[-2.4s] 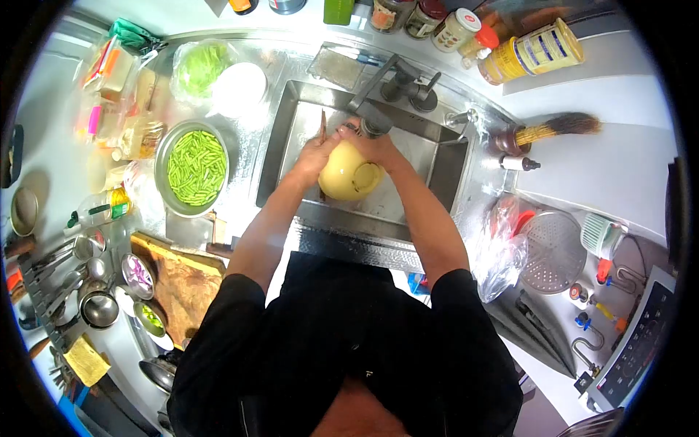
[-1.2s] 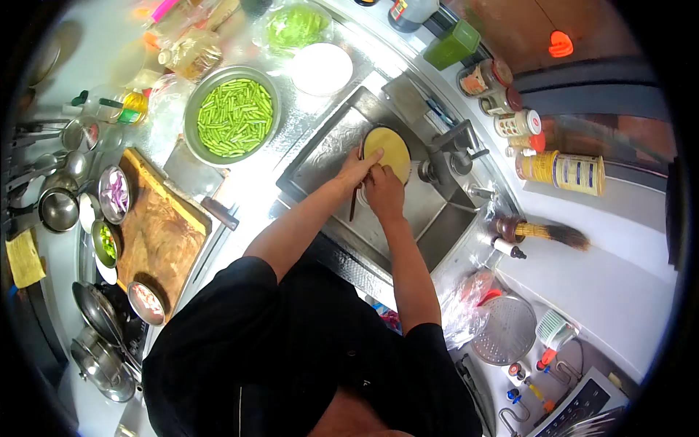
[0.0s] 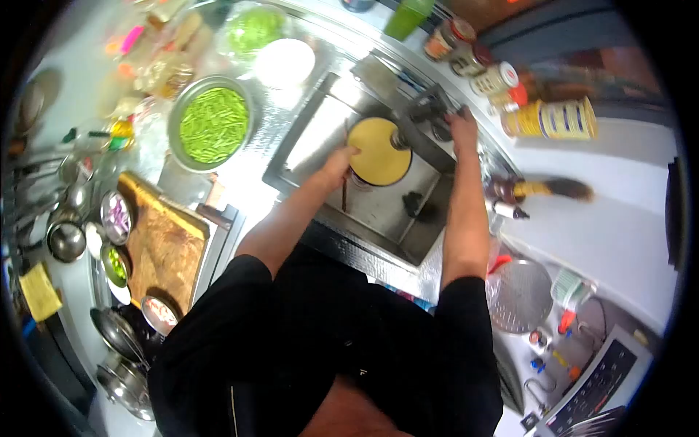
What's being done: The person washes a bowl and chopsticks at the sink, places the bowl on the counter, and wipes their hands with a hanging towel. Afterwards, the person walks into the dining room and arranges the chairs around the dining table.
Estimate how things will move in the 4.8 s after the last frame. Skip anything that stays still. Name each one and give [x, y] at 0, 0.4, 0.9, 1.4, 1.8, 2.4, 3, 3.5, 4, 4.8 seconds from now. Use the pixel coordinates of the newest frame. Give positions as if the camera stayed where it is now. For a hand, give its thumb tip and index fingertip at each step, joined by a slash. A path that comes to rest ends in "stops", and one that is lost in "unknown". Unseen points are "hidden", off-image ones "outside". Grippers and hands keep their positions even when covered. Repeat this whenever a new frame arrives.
yellow bowl with dark rim: [379, 152] [359, 161] [348, 178] [364, 175] [368, 179] [294, 194] [157, 248] stops
pair of brown wooden chopsticks: [345, 175] [331, 175] [311, 206] [261, 253] [249, 300] [204, 319] [175, 345] [163, 343] [175, 344] [164, 354]
left hand: [356, 149]/[358, 150] [360, 184]/[353, 150] [337, 215]/[329, 183] [279, 251]/[274, 240] [262, 296]/[259, 289] [204, 318]/[207, 309] [155, 337]/[159, 330] [144, 339]/[145, 331] [150, 340]/[154, 330] [142, 344]/[151, 332]
right hand: [448, 117]/[464, 105] [393, 175]/[375, 175] [384, 177]/[372, 167] [388, 177]/[378, 170] [399, 184]/[385, 178] [279, 222]/[287, 213] [172, 284]/[173, 283] [183, 306]/[190, 301] [140, 320]/[117, 302] [224, 250]/[217, 212]

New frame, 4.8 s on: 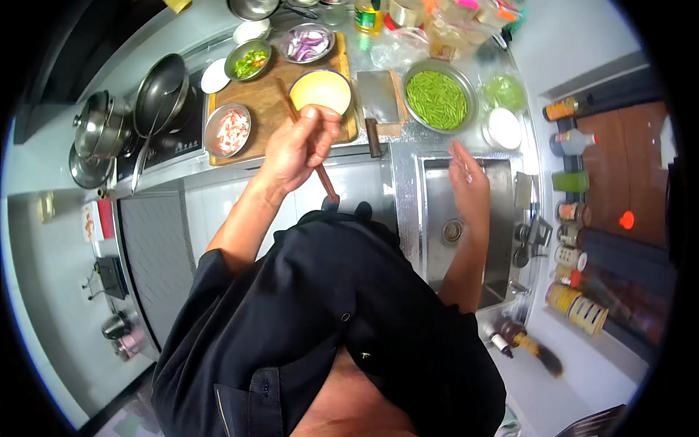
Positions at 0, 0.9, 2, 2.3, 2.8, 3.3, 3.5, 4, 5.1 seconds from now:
pair of brown wooden chopsticks: [306, 141] [192, 154] [151, 133] [158, 104] hidden hidden outside hidden hidden
left hand: [309, 108]/[332, 117] [199, 135]/[221, 136] [154, 155]/[167, 161] [157, 150]/[170, 157] [176, 206]/[185, 210] [262, 281]/[268, 280] [259, 277]/[267, 281] [232, 258]/[238, 258] [222, 221]/[226, 224]
right hand: [453, 164]/[457, 145] [260, 27]/[196, 54] [143, 89]/[150, 95] [152, 62]/[158, 68] unknown

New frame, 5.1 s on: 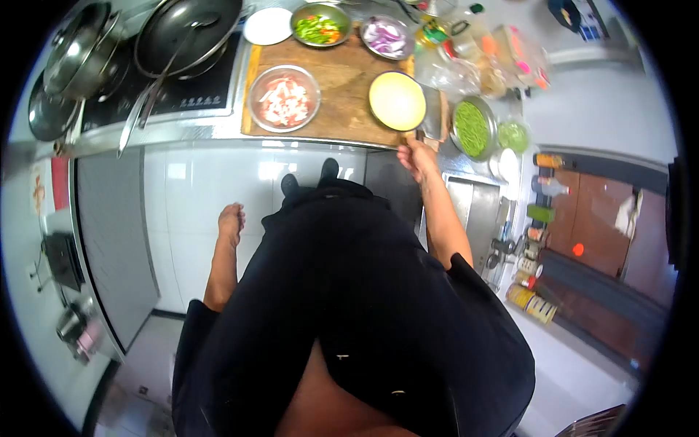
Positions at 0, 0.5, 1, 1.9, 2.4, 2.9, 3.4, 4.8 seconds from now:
yellow bowl with dark rim: [398, 102] [398, 104] [476, 149] [513, 165] stops
green cabbage in clear plastic bag: [512, 137] [512, 137] [512, 137] [512, 137] [512, 137] [512, 137] [512, 136] [516, 116]
left hand: [238, 203]/[242, 208] [238, 234]/[237, 239] [273, 203]/[276, 209] [278, 223]/[281, 227] [306, 186]/[305, 191] [494, 119]/[487, 120] [523, 122]/[511, 120] [533, 135]/[527, 133]
right hand: [409, 136]/[404, 141] [402, 125]/[396, 128] [479, 173]/[471, 171] [516, 181]/[505, 188] [541, 156]/[540, 160] [537, 134]/[530, 145] [533, 132]/[519, 137] [519, 193]/[517, 192]

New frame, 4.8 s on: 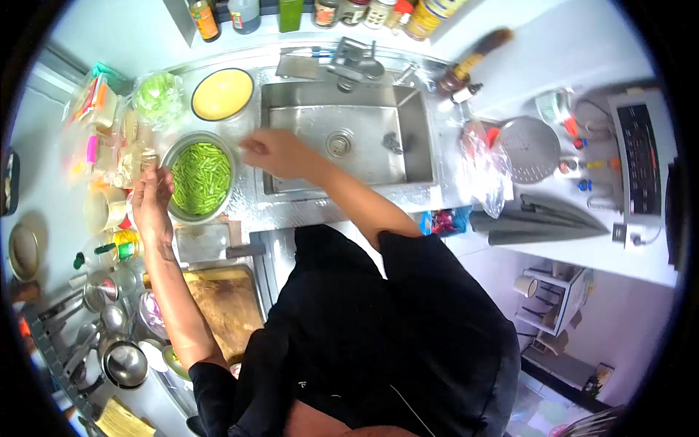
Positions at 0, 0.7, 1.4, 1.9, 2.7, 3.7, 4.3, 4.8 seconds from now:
gray-green towel: [535, 222] [535, 222] [535, 222] [535, 222] [535, 222] [540, 240] [544, 228] [544, 238]
left hand: [149, 170]/[155, 163] [311, 234]/[318, 227] [419, 166]/[431, 141] [348, 149]/[338, 149] [440, 177]/[436, 170] [541, 225]/[535, 233] [547, 217]/[547, 233] [553, 246]/[554, 253]
right hand: [245, 157]/[247, 144] [411, 235]/[411, 231] [463, 212]/[460, 211] [470, 226]/[468, 225] [509, 244]/[514, 248] [541, 239]/[531, 223] [536, 236]/[538, 235] [557, 247]/[552, 238]

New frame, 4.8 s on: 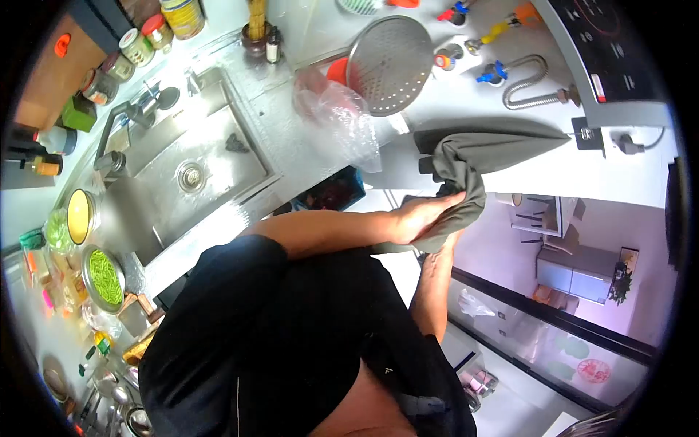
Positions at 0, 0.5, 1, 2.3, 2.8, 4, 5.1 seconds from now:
gray-green towel: [467, 169] [458, 157] [461, 146] [480, 152] [475, 149] [482, 154] [480, 158]
left hand: [455, 200]/[469, 205] [456, 187]/[458, 198] [447, 204]/[445, 184] [520, 229]/[526, 215] [474, 206]/[475, 199] [451, 166]/[449, 164] [463, 183]/[465, 173]
right hand: [468, 197]/[459, 182] [472, 191]/[462, 179] [469, 193]/[473, 181] [472, 197]/[459, 184] [491, 184]/[469, 173] [462, 189]/[450, 182] [470, 183]/[454, 171]

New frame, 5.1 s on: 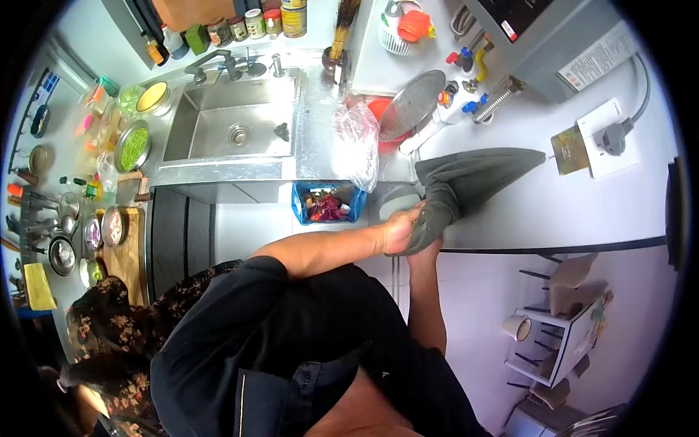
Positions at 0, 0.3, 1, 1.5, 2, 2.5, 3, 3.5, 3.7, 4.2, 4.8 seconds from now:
gray-green towel: [454, 190] [463, 192] [459, 191] [462, 192] [463, 189] [462, 191] [477, 206] [491, 277] [491, 277] hidden hidden
left hand: [426, 207]/[437, 207] [431, 219]/[437, 206] [419, 244]/[423, 238] [412, 210]/[419, 220] [437, 238]/[445, 243] [428, 233]/[442, 230] [418, 221]/[426, 211] [400, 224]/[399, 216] [387, 236]/[385, 228] [412, 275]/[407, 272] [457, 285]/[451, 284]
right hand: [438, 218]/[428, 203] [447, 217]/[436, 203] [411, 217]/[417, 216] [423, 224]/[432, 218] [461, 227]/[437, 208] [452, 224]/[462, 217] [424, 235]/[445, 222] [412, 335]/[412, 336] [410, 357]/[409, 359] [441, 356]/[437, 356] [462, 364]/[457, 366]

